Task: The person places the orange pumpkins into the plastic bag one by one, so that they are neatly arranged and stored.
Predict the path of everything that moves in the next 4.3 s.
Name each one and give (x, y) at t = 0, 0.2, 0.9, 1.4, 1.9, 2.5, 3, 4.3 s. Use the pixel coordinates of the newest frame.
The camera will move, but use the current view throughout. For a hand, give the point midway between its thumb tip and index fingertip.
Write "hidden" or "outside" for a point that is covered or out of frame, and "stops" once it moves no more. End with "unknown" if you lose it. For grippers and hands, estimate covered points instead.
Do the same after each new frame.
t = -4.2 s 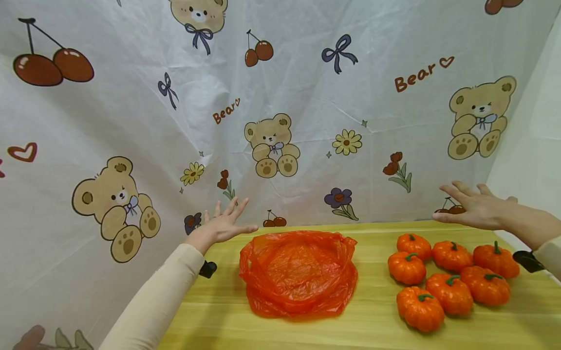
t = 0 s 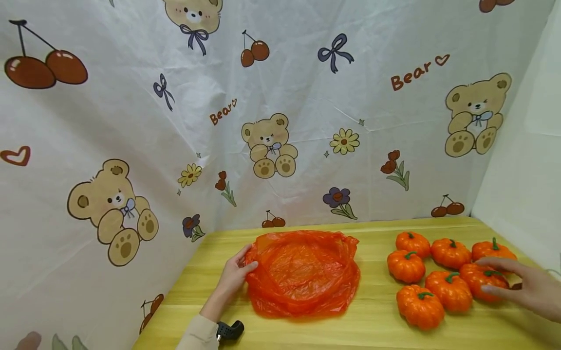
small orange pumpkin: (484, 282) (483, 282) (481, 280) (484, 279) (480, 263) (431, 245) (388, 237) (320, 225)
right hand: (486, 277) (486, 278) (482, 274) (489, 275) (484, 259) (437, 243) (393, 236) (323, 224)

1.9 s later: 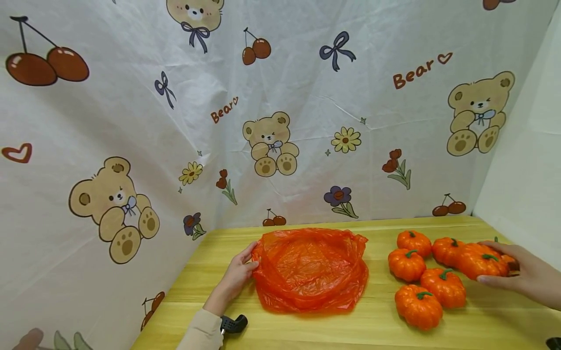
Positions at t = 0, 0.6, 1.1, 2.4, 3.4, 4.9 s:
small orange pumpkin: (481, 262) (433, 244) (389, 236) (322, 224) (288, 236) (281, 250)
right hand: (486, 258) (439, 242) (395, 234) (324, 223) (289, 237) (289, 249)

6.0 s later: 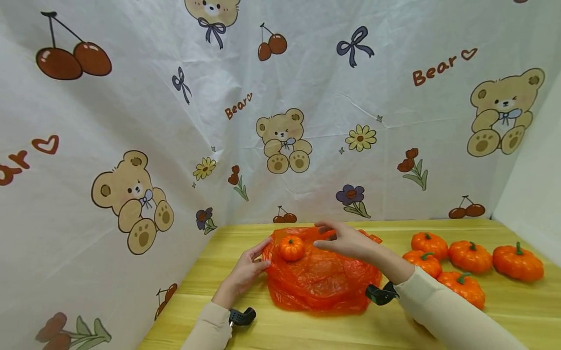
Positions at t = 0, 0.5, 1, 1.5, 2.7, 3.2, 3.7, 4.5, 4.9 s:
right hand: (317, 236) (344, 243) (375, 252) (407, 255) (456, 269) (459, 279) (461, 287) stops

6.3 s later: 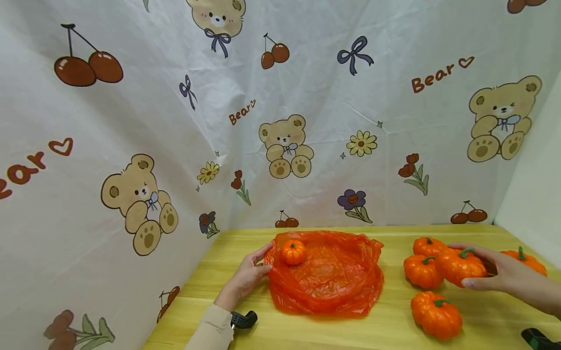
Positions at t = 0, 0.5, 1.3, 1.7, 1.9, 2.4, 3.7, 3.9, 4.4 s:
small orange pumpkin: (461, 267) (423, 251) (379, 236) (355, 227) (348, 225) (331, 227) (318, 243) (318, 245) (318, 250)
right hand: (464, 262) (427, 249) (380, 235) (358, 227) (350, 225) (332, 227) (323, 246) (323, 248) (325, 252)

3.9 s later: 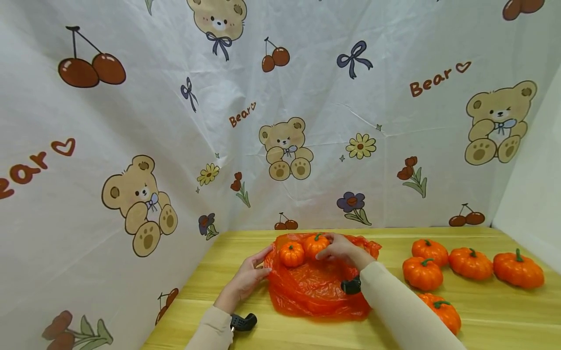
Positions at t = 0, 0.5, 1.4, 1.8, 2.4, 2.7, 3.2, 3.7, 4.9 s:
right hand: (323, 250) (325, 254) (326, 254) (329, 248) (338, 241) (347, 239) (363, 249) (392, 261) (433, 296)

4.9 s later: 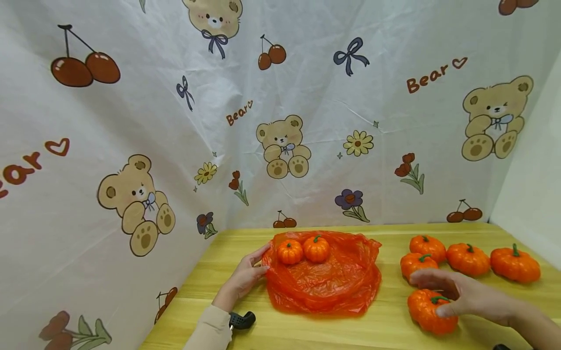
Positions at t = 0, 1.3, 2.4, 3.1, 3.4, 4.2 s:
small orange pumpkin: (432, 311) (431, 311) (415, 285) (388, 256) (372, 245) (351, 241)
right hand: (430, 292) (431, 303) (414, 277) (386, 250) (372, 242) (346, 239)

